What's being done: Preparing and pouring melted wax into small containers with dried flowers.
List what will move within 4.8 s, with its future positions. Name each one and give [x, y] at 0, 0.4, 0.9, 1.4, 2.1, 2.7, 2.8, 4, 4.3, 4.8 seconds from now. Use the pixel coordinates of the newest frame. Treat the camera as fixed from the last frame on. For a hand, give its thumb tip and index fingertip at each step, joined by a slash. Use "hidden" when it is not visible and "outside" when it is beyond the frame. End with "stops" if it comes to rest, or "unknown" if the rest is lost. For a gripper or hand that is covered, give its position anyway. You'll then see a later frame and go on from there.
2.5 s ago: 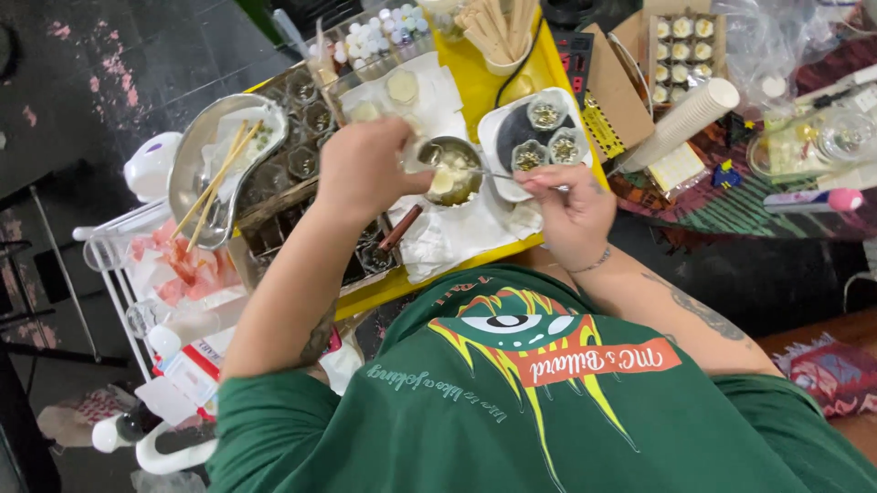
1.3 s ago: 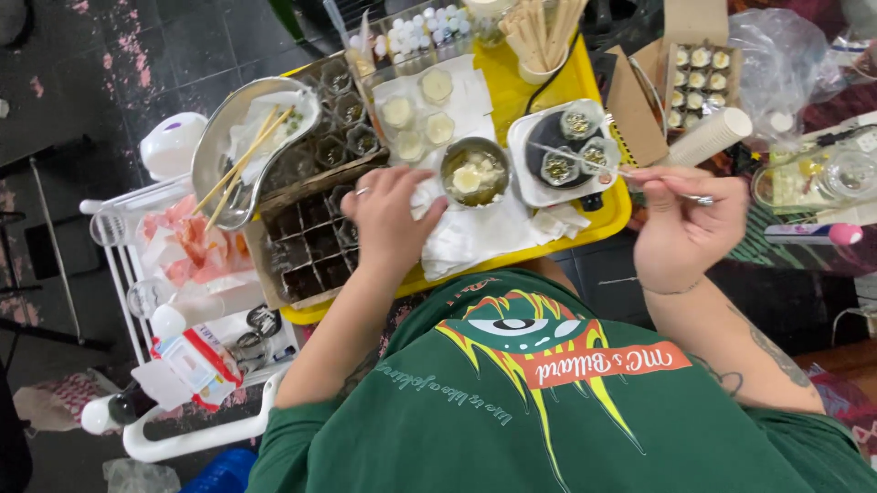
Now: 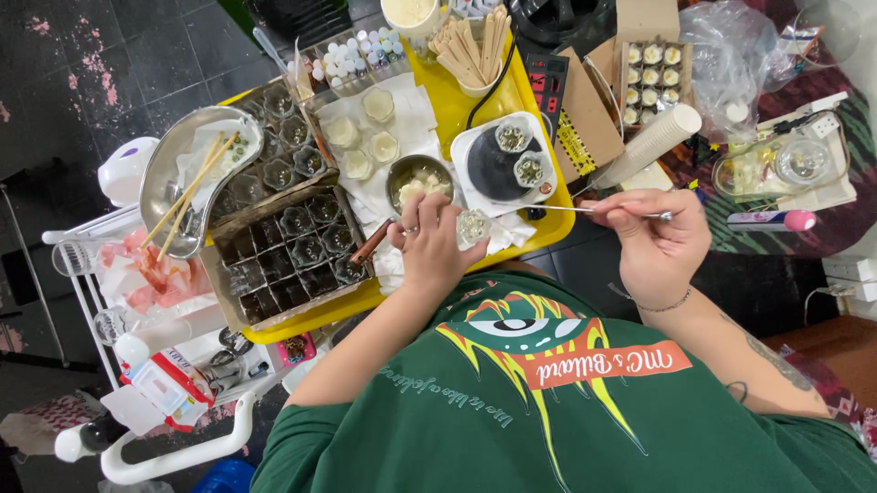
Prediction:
long thin metal spoon: [575, 210] [515, 231] [499, 228] [494, 227] [497, 225] [508, 233] [509, 233] [516, 229] [527, 228] [538, 221]
left hand: [483, 243]/[458, 214] [476, 245]/[442, 216] [472, 243]/[444, 225] [473, 239]/[447, 229] [468, 252]/[458, 224] [482, 252]/[473, 219] [481, 251]/[473, 218] [474, 247]/[467, 217] [481, 248]/[471, 217] [485, 246]/[478, 213]
right hand: [617, 211]/[637, 205] [541, 232]/[548, 230] [526, 232]/[519, 224] [513, 232]/[514, 227] [514, 230]/[514, 225] [534, 237]/[533, 234] [535, 239]/[531, 236] [537, 231]/[542, 230] [547, 226]/[554, 225] [562, 218]/[571, 217]

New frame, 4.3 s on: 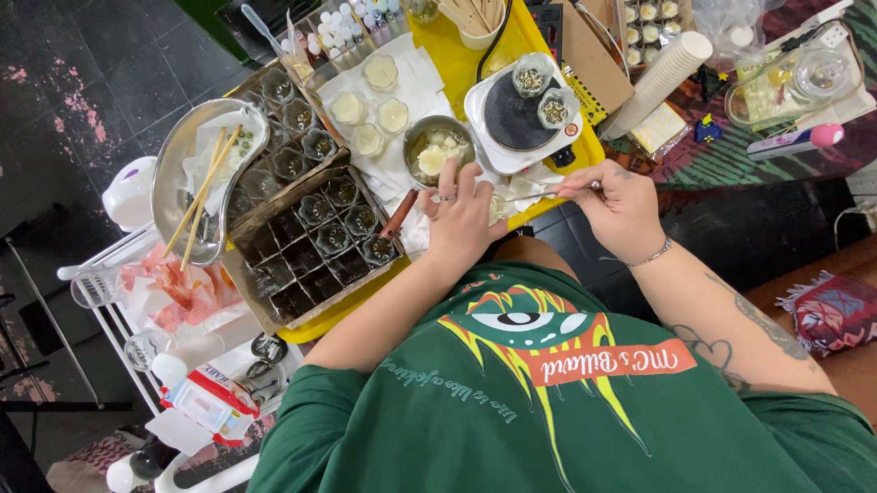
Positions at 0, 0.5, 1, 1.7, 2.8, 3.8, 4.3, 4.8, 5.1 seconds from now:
long thin metal spoon: [545, 194] [555, 184] [546, 196] [515, 174] [497, 142] [531, 141] [507, 144] [506, 160] [503, 157]
small flower-shaped glass cup: [495, 207] [497, 204] [499, 207] [442, 190] hidden hidden hidden [310, 263] [331, 284]
left hand: [499, 223]/[485, 193] [503, 220]/[490, 187] [499, 223]/[489, 192] [456, 207]/[430, 175] [430, 187]/[422, 142] [425, 181]/[419, 140] [425, 194]/[413, 163] [341, 265]/[308, 255] [367, 279]/[333, 273]
right hand: [567, 189]/[574, 187] [580, 177]/[591, 175] [575, 196]/[588, 194] [548, 171]/[561, 169] [517, 129]/[528, 127] [548, 127]/[561, 125] [531, 137]/[547, 131] [537, 153]/[552, 148] [535, 151]/[552, 144]

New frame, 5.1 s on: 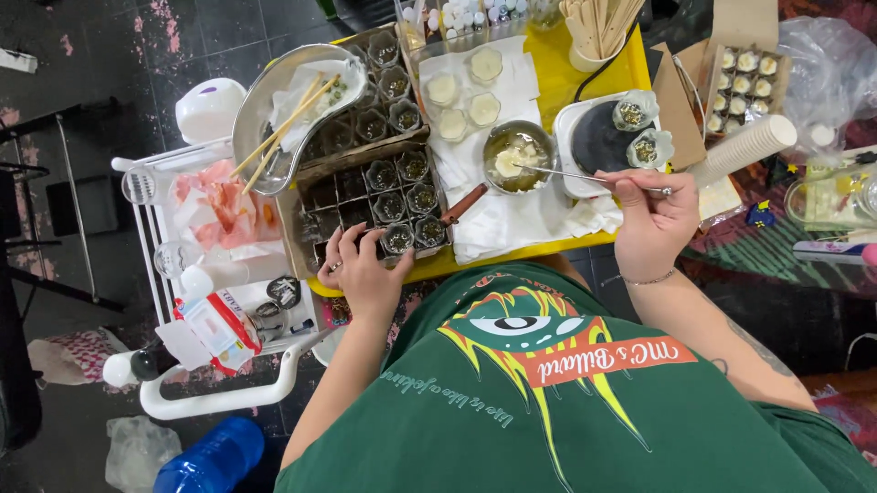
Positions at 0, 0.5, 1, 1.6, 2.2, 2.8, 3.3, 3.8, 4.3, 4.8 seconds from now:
long thin metal spoon: [589, 178] [638, 169] [780, 165] [744, 181] [728, 187] [675, 227] [611, 223] [607, 199] stops
small flower-shaped glass cup: [397, 240] [420, 228] stops
small flower-shaped glass cup: [633, 112] [633, 112] [633, 112] [599, 159] [547, 229] [565, 220] [564, 222] [566, 215] stops
left hand: [411, 253]/[382, 236] [420, 229]/[398, 208] [584, 198]/[595, 149] [568, 180]/[598, 145] [519, 239]/[543, 216] [552, 243]/[541, 199] [560, 242]/[555, 207] [560, 239]/[557, 205] [561, 235]/[558, 200] [564, 232]/[560, 198]
right hand: [623, 182]/[642, 180] [681, 174]/[702, 176] [856, 164]/[873, 178] [809, 175]/[827, 180] [791, 184]/[809, 190] [718, 230]/[739, 234] [633, 225]/[636, 221] [625, 192]/[626, 190] [625, 192]/[631, 191] [629, 200]/[630, 197]

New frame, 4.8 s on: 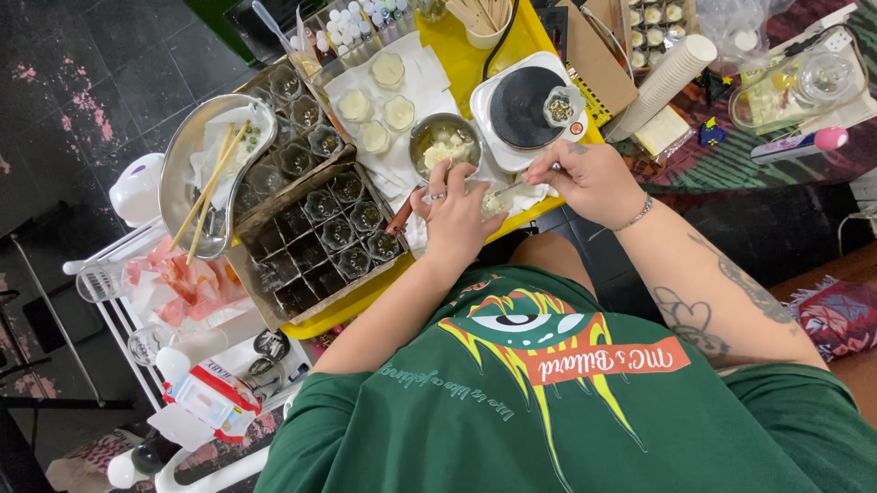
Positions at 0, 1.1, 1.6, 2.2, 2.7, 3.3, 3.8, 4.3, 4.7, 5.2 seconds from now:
long thin metal spoon: [521, 183] [525, 181] [526, 175] [533, 174] [540, 193] [549, 196] [532, 214] [528, 208] [530, 199] [517, 194]
right hand: [545, 174]/[545, 171] [557, 171]/[545, 172] [559, 164]/[552, 162] [557, 154]/[561, 153] [558, 179]/[567, 177] [569, 196]/[579, 192] [547, 213]/[551, 210] [544, 208]/[551, 203] [545, 200]/[551, 195] [523, 197]/[525, 190]

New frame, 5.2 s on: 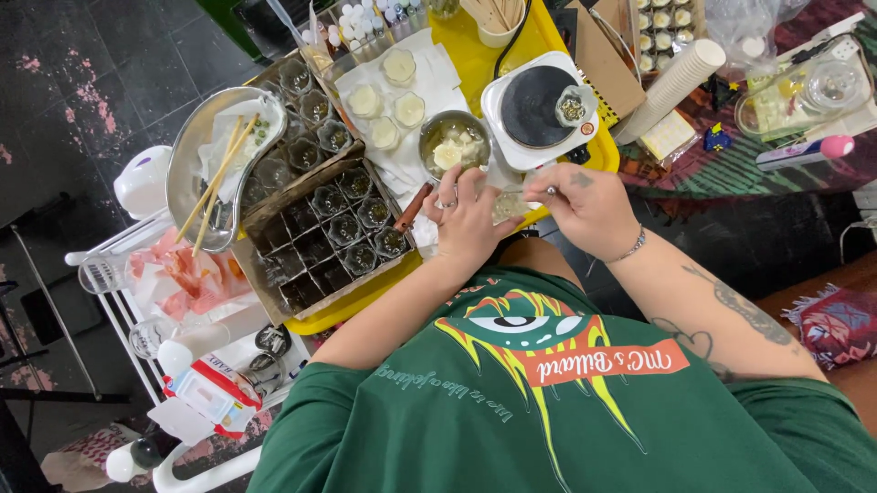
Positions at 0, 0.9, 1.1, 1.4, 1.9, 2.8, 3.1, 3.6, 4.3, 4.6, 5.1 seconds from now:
long thin metal spoon: [526, 194] [536, 208] [537, 196] [534, 198] [543, 214] [557, 167] [554, 173] [555, 196] stops
right hand: [532, 198]/[534, 191] [556, 210]/[554, 205] [562, 196]/[559, 192] [555, 207]/[550, 201] [564, 218]/[561, 218] [574, 152]/[581, 148] [568, 163]/[579, 157] [574, 184]/[580, 179] [569, 201]/[573, 194] [571, 196]/[577, 191] [577, 198]/[571, 195]

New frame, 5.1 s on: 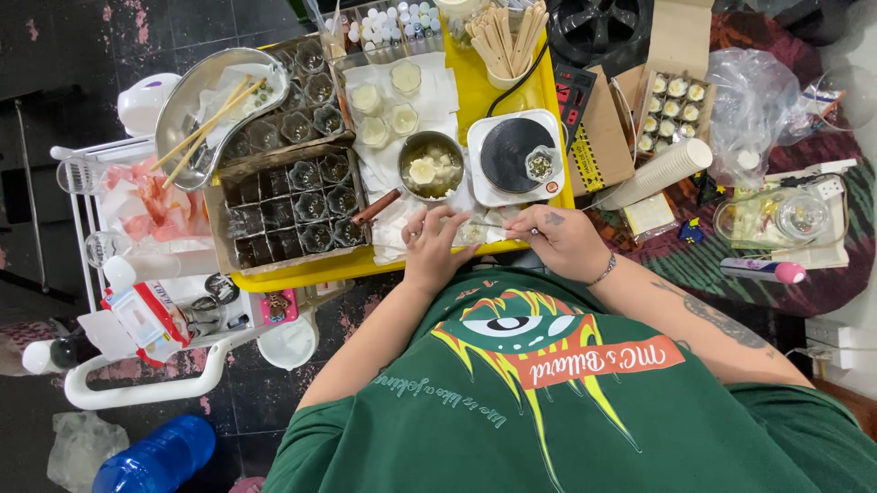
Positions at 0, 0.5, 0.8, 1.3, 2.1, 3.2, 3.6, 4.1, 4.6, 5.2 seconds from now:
long thin metal spoon: [502, 227] [505, 213] [482, 189] [472, 165] [480, 167] [483, 172] [490, 169] [493, 171] [496, 183] [502, 181]
small flower-shaped glass cup: [470, 233] [446, 226] [421, 191] hidden hidden hidden hidden hidden [432, 197] [440, 219]
left hand: [474, 246]/[466, 217] [460, 235]/[440, 209] [432, 209]/[418, 172] [413, 172]/[416, 149] [415, 148]/[432, 128] [413, 157]/[425, 126] [413, 158]/[424, 125] [421, 162]/[427, 124] [428, 216]/[430, 179] [441, 240]/[437, 205]
right hand: [524, 233]/[518, 228] [537, 218]/[544, 215] [515, 194]/[526, 191] [490, 176]/[500, 176] [498, 178]/[506, 181] [501, 184]/[507, 186] [512, 179]/[522, 184] [512, 187]/[520, 190] [516, 197]/[528, 198] [528, 191]/[540, 189]

